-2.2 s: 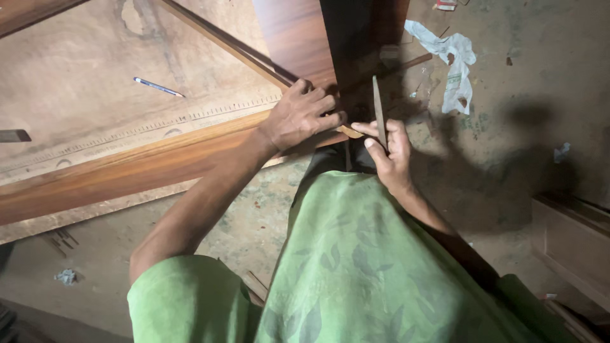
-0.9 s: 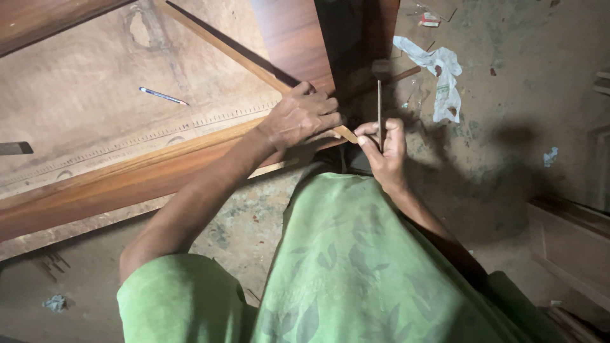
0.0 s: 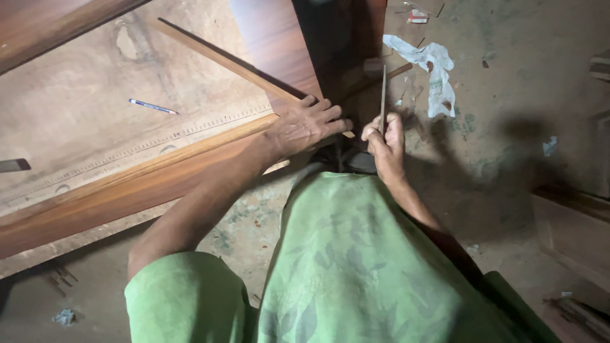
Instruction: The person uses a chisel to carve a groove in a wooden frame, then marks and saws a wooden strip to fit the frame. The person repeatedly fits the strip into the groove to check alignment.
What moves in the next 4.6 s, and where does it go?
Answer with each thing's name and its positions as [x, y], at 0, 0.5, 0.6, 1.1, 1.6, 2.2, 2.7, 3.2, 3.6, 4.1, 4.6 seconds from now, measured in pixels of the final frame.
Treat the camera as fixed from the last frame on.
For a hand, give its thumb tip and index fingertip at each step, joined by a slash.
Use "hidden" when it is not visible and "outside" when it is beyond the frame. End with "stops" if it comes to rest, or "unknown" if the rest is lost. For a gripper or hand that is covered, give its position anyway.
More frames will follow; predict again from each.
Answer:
wooden molding strip: [252, 78] [247, 74] [244, 78] [242, 79] [245, 79] [245, 85] [252, 89] [239, 77] [241, 74] stops
metal hand file: [383, 101] [389, 101] [390, 103] [399, 102] [400, 104] [402, 103] [381, 119] [345, 144] stops
left hand: [328, 132]/[348, 122] [348, 129]/[344, 121] [347, 124]/[340, 119] [346, 118]/[339, 110] [351, 118]/[342, 111] [357, 124]/[343, 110] [333, 133]/[345, 121] [325, 131]/[331, 117] stops
right hand: [367, 129]/[377, 123] [368, 130]/[378, 123] [370, 126]/[380, 123] [375, 134]/[385, 117] [374, 133]/[386, 115] [379, 134]/[390, 118] [384, 144]/[385, 124] [349, 162]/[348, 140] [348, 162]/[347, 137] [348, 156]/[348, 130] [349, 158]/[348, 139]

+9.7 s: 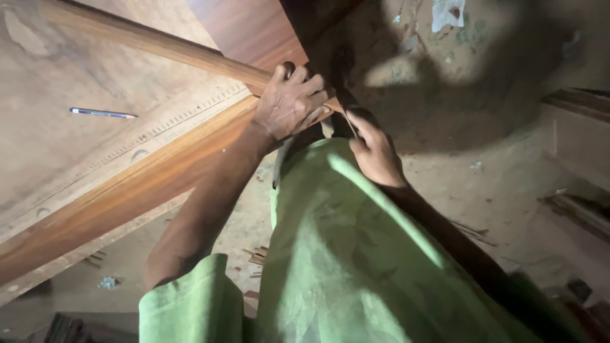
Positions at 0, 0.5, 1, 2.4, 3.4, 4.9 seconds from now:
wooden molding strip: [194, 55] [195, 53] [194, 51] [207, 66] [201, 56] [212, 87]
metal hand file: [350, 124] [345, 109] [350, 120] hidden hidden [400, 94]
left hand: [325, 109]/[327, 90] [328, 110]/[322, 97] [327, 110]/[328, 92] [327, 112]/[320, 96] [329, 112]/[321, 96] [323, 119]/[331, 104]
right hand: [354, 132]/[346, 105] [354, 133]/[347, 108] [353, 133]/[345, 105] [351, 128]/[344, 100] [352, 129]/[346, 105] [398, 135]/[414, 104]

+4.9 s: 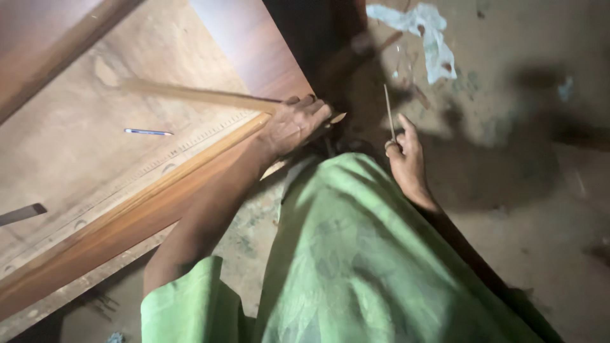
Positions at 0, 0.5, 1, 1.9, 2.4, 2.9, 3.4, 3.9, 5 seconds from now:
wooden molding strip: [231, 100] [278, 158] [143, 202] [233, 55] [237, 61] [242, 68] [235, 71] [234, 74] [231, 62]
metal hand file: [390, 114] [292, 86] [139, 95] [151, 97] stops
left hand: [319, 126]/[325, 113] [281, 170]/[276, 132] [136, 188]/[148, 181] [225, 15]/outside [220, 13]/outside [216, 11]/outside [213, 14]/outside [218, 13]/outside [243, 110]/[232, 96]
right hand: [390, 144]/[399, 116] [300, 110]/[292, 82] [149, 115]/[126, 97] [254, 93]/[256, 68] [266, 113]/[271, 84] [289, 151]/[291, 126] [279, 153]/[279, 126] [274, 140]/[274, 119] [286, 130]/[281, 119]

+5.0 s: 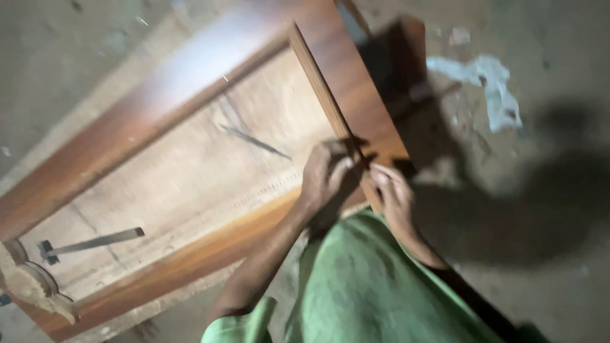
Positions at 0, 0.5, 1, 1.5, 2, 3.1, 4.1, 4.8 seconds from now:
wooden molding strip: [334, 114] [337, 119] [338, 118] [339, 118] [342, 119] stops
left hand: [348, 158]/[341, 145] [320, 65]/[288, 48] [319, 65]/[289, 49] [319, 66]/[290, 51] [318, 63]/[290, 52] [323, 68]/[316, 80] [323, 69]/[317, 77] [320, 63]/[301, 60]
right hand: [380, 176]/[374, 166] [364, 196]/[369, 171] [364, 195]/[371, 171] [367, 193]/[375, 169] [370, 191]/[378, 169] [369, 190]/[376, 168] [368, 192]/[376, 169] [398, 185]/[409, 164]

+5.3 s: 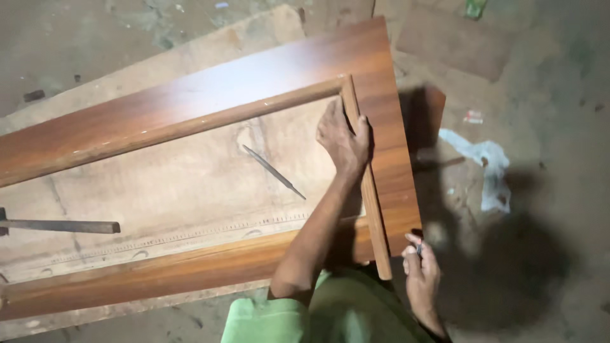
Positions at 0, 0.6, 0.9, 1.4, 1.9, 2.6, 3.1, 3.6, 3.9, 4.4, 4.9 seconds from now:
wooden molding strip: [367, 179] [366, 169] [367, 169] [367, 169] [367, 169] [367, 168] [367, 169] [368, 164] [368, 179] stops
blue pencil: [418, 250] [390, 241] [390, 242] [389, 242] [390, 241] [389, 242] [390, 243] [423, 225] [405, 247] [387, 238] [385, 237]
left hand: [362, 114]/[336, 94] [363, 115]/[338, 94] [363, 115]/[339, 95] [363, 116]/[339, 95] [362, 116]/[339, 94] [363, 115]/[339, 94] [362, 113]/[339, 92] [361, 106]/[345, 97] [360, 117]/[354, 121] stops
right hand: [409, 243]/[409, 231] [373, 250]/[387, 229] [374, 249]/[386, 227] [374, 249]/[386, 228] [374, 249]/[387, 227] [374, 249]/[387, 228] [373, 250]/[386, 228] [419, 245]/[428, 227] [392, 258]/[401, 239] [382, 234]/[381, 226] [380, 231]/[381, 223]

